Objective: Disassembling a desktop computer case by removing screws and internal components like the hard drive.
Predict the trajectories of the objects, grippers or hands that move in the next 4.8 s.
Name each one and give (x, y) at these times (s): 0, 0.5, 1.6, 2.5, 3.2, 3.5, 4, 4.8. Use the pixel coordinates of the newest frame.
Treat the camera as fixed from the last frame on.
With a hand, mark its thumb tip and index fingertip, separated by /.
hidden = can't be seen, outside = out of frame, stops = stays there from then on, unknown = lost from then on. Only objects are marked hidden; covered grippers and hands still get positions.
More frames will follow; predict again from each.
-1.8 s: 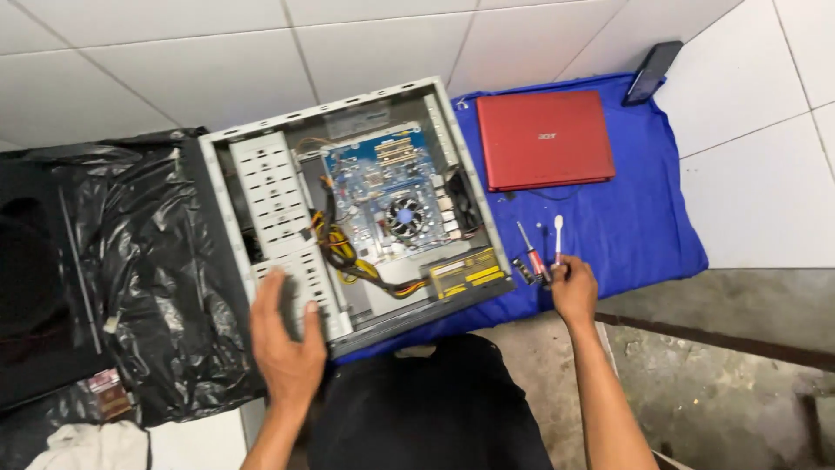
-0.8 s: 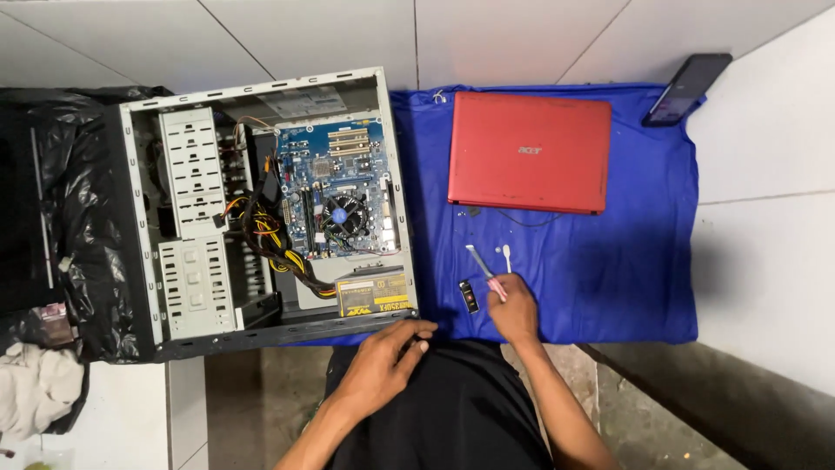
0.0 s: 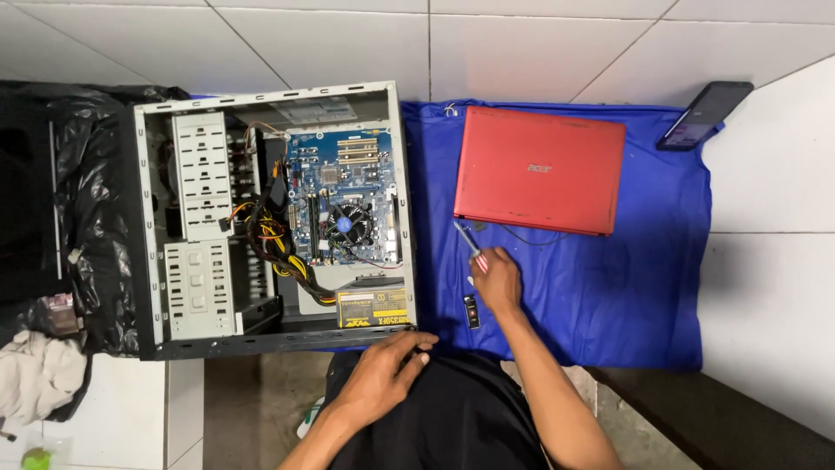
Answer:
screwdriver with stars-and-stripes handle: (479, 257) (482, 250) (273, 371) (197, 374) (193, 341) (205, 339) (201, 341) (216, 336)
left hand: (425, 355)/(436, 340) (396, 338)/(408, 328) (237, 351)/(240, 352) (125, 316)/(144, 308) (134, 289)/(154, 281) (136, 297)/(159, 287) (115, 319)/(139, 296) (132, 292)/(156, 274)
right hand: (474, 261)/(478, 260) (464, 252)/(464, 256) (252, 384)/(259, 347) (196, 397)/(197, 377) (190, 363)/(193, 345) (229, 349)/(232, 334) (232, 355)/(248, 332) (225, 352)/(244, 327)

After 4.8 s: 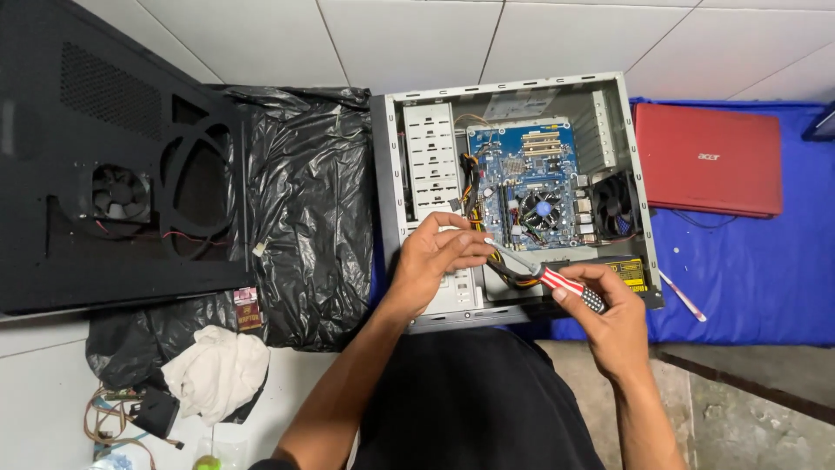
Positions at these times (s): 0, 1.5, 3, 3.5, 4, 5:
left hand: (466, 235)/(468, 223) (480, 235)/(481, 222) (476, 268)/(480, 245) (463, 248)/(461, 231) (465, 245)/(461, 228) (474, 224)/(481, 206)
right hand: (554, 290)/(564, 268) (556, 283)/(569, 263) (572, 277)/(563, 269) (564, 279)/(556, 270) (556, 272)/(548, 263) (556, 270)/(548, 260)

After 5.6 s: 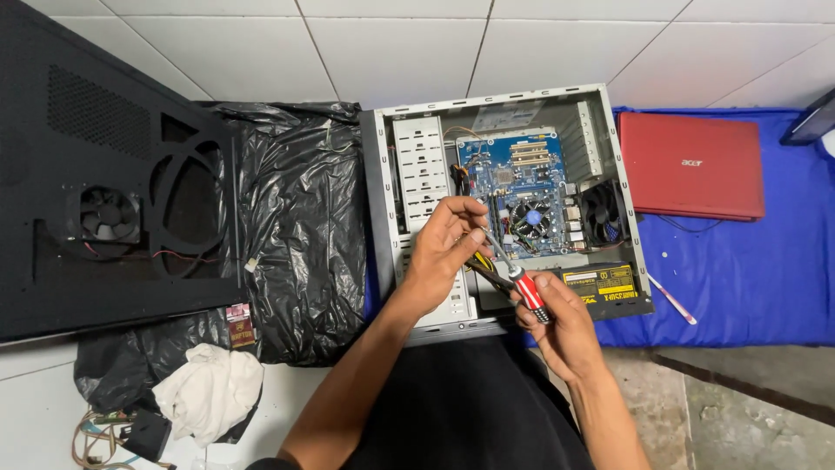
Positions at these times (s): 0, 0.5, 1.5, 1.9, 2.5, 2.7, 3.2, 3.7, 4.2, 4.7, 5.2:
screwdriver with stars-and-stripes handle: (518, 274) (517, 273) (495, 311) (493, 310) (487, 311) (479, 310) (465, 293) (468, 292) (470, 287) (497, 300) (489, 292)
left hand: (480, 231)/(482, 210) (480, 239)/(479, 210) (443, 300)/(447, 294) (442, 297)/(448, 295) (445, 299)/(451, 295) (443, 299)/(451, 294) (447, 313)/(459, 292) (465, 305)/(467, 290) (465, 297)/(472, 282) (419, 332)/(389, 310) (411, 326)/(383, 306)
right hand: (541, 280)/(520, 277) (541, 279)/(521, 274) (507, 308)/(511, 306) (503, 310)/(508, 306) (493, 328)/(497, 297) (486, 330)/(489, 308) (459, 305)/(467, 288) (464, 304)/(455, 273) (467, 305)/(455, 275) (494, 302)/(458, 283) (483, 314)/(467, 281)

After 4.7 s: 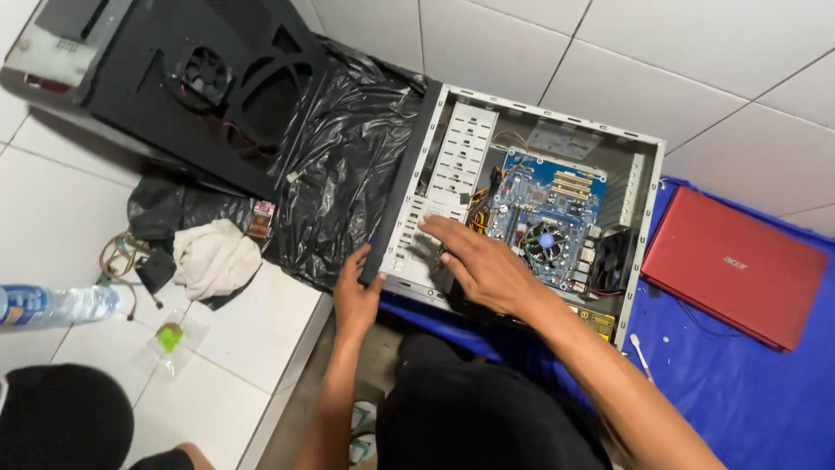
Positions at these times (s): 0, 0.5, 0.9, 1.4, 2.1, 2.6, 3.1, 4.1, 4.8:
screwdriver with stars-and-stripes handle: (446, 255) (448, 254) (447, 269) (424, 267) (427, 256) (422, 258) (419, 251) (423, 252) (429, 257)
left hand: (384, 276)/(368, 247) (381, 271)/(368, 247) (381, 256)/(376, 225) (379, 239)/(369, 234) (375, 236)/(363, 237) (375, 237)/(364, 241) (373, 235)/(364, 238) stops
right hand: (443, 254)/(421, 226) (433, 268)/(435, 238) (421, 269)/(430, 261) (407, 268)/(423, 243) (423, 261)/(420, 232) (418, 264)/(424, 215) (409, 261)/(419, 214) (416, 260)/(431, 214) (416, 253)/(425, 229)

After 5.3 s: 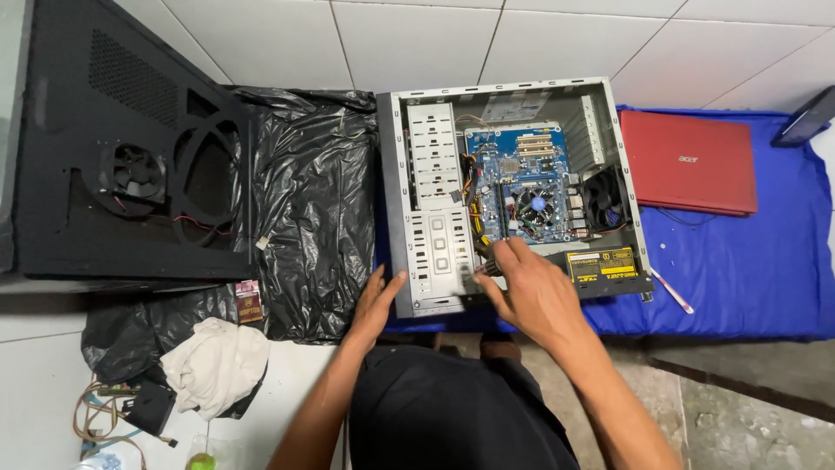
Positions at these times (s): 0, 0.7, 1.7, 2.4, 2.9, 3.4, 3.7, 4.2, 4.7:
screwdriver with stars-and-stripes handle: (488, 269) (478, 264) (481, 263) hidden hidden (479, 280) (481, 279) (481, 284) (581, 284)
left hand: (405, 268)/(381, 267) (409, 268)/(379, 263) (472, 279)/(484, 255) (433, 259)/(443, 228) (400, 279)/(390, 278) (400, 283)/(394, 288) stops
right hand: (478, 281)/(490, 259) (472, 271)/(486, 260) (486, 276)/(494, 259) (473, 274)/(476, 264) (484, 287)/(482, 277) (488, 290)/(490, 279) (487, 304)/(491, 267) (490, 298)/(493, 281) (483, 288)/(486, 280)

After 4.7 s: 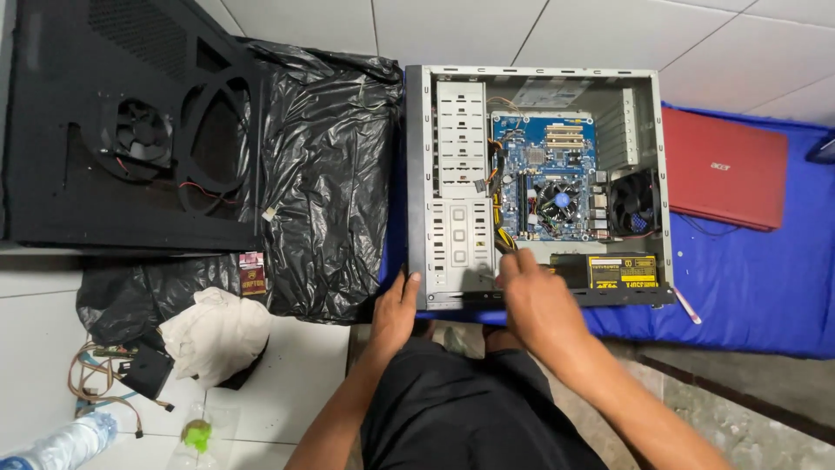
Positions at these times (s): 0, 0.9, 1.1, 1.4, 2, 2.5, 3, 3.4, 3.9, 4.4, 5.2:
screwdriver with stars-and-stripes handle: (604, 293) (760, 304) (730, 296) (699, 257) (686, 237) (656, 217) (671, 233) (665, 252) (676, 250) (684, 248) (684, 248)
white and pink toothbrush: (684, 302) (684, 302) (684, 302) (684, 302) (684, 302) (684, 302) (684, 302) (684, 302) (684, 302) (667, 285) (663, 284)
left hand: (415, 273)/(402, 274) (424, 283)/(393, 285) (428, 279)/(407, 285) (452, 287)/(403, 282) (531, 307)/(471, 294) (561, 297)/(499, 278) (537, 300)/(490, 285) (613, 276)/(610, 256) (621, 293)/(621, 280) (606, 281)/(602, 267) (598, 275)/(576, 271)
right hand: (506, 290)/(509, 281) (714, 310)/(716, 311) (706, 296)/(701, 294) (691, 260)/(689, 253) (681, 239)/(680, 238) (650, 220)/(653, 210) (658, 234)/(655, 236) (653, 254)/(656, 259) (671, 257)/(677, 244) (668, 290)/(665, 282) (656, 267)/(643, 263)

